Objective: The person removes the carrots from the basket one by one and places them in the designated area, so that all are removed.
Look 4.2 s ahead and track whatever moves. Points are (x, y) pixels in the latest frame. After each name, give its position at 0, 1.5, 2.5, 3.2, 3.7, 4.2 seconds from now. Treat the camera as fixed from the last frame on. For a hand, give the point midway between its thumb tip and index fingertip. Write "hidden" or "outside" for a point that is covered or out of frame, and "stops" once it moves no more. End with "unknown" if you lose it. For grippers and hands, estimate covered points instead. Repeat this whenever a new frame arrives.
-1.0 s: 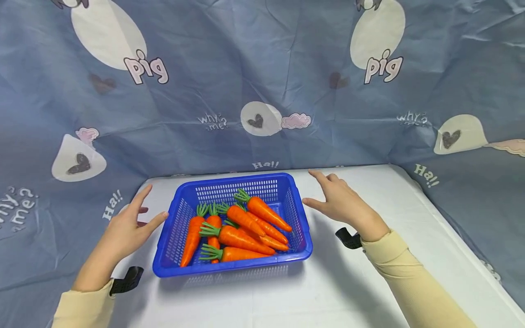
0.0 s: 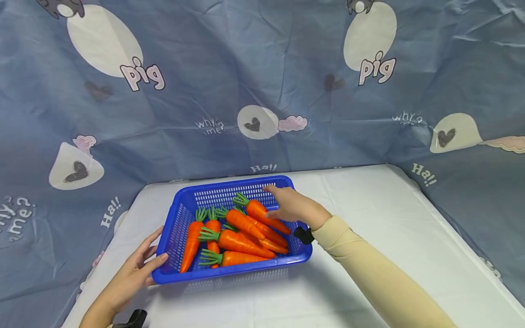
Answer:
orange toy carrot with green top: (264, 215) (264, 214) (316, 191) (368, 201) (375, 210) (381, 210)
right hand: (259, 202) (254, 209) (311, 187) (362, 197) (373, 205) (378, 207)

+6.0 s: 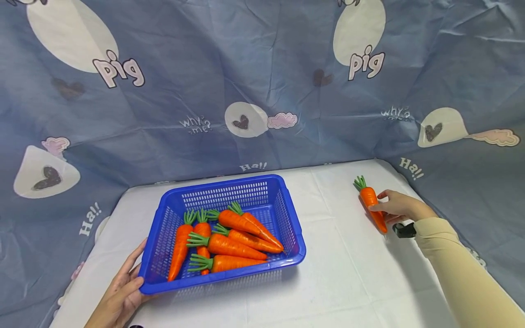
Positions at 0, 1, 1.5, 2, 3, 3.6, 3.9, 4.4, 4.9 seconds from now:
orange toy carrot with green top: (237, 222) (237, 222) (237, 222) (237, 222) (236, 222) (237, 222) (237, 221) (245, 218) (251, 211)
right hand: (371, 204) (329, 181) (273, 185) (237, 202) (228, 219) (229, 221) (229, 219) (236, 213) (243, 208)

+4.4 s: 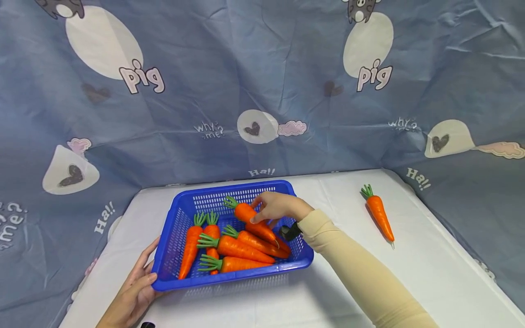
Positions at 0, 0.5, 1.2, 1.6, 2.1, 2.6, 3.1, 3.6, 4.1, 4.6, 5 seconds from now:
orange toy carrot with green top: (253, 220) (260, 214) (273, 210) (286, 202) (303, 200) (315, 200) (328, 205) (343, 209) (354, 212) (357, 214) (359, 214)
right hand: (245, 216) (252, 211) (266, 205) (280, 198) (297, 194) (309, 195) (322, 200) (338, 204) (349, 209) (353, 211) (355, 209)

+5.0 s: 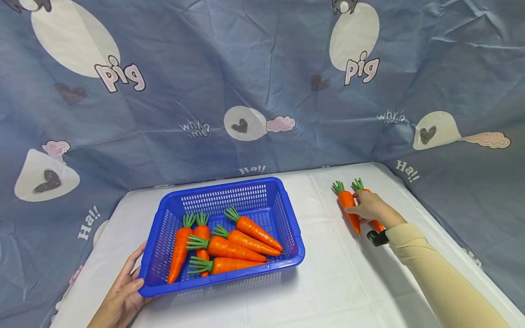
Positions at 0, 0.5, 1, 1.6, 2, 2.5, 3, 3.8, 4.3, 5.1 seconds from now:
right hand: (345, 204) (347, 210) (349, 207) (352, 204) (351, 204) (349, 202) (325, 189) (256, 197) (243, 210) (237, 225)

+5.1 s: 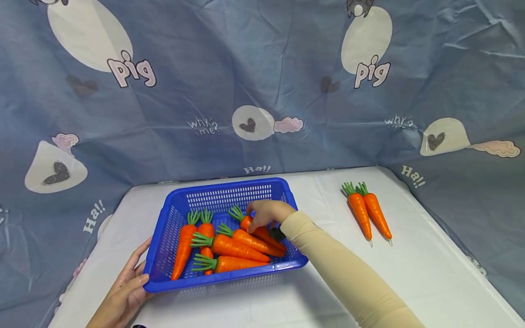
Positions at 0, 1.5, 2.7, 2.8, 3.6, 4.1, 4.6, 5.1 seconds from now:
orange toy carrot with green top: (260, 231) (268, 221) (279, 208) (281, 207) (291, 204) (299, 202) (311, 204) (326, 210)
right hand: (241, 224) (251, 213) (263, 197) (264, 196) (278, 192) (286, 190) (301, 193) (315, 198)

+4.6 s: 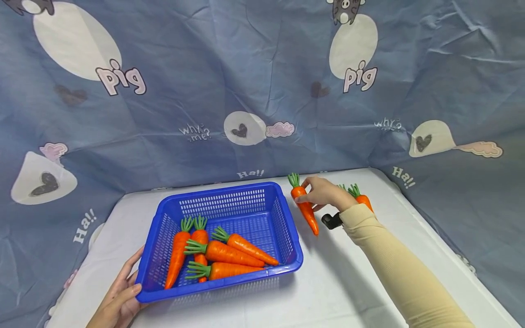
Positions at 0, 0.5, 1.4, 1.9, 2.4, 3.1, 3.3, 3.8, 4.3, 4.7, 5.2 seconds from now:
orange toy carrot with green top: (304, 207) (319, 212) (330, 218) (334, 217) stops
right hand: (293, 196) (308, 201) (319, 207) (324, 206) (324, 204) (328, 203) (328, 203) (329, 201) (327, 199) (319, 191) (299, 188)

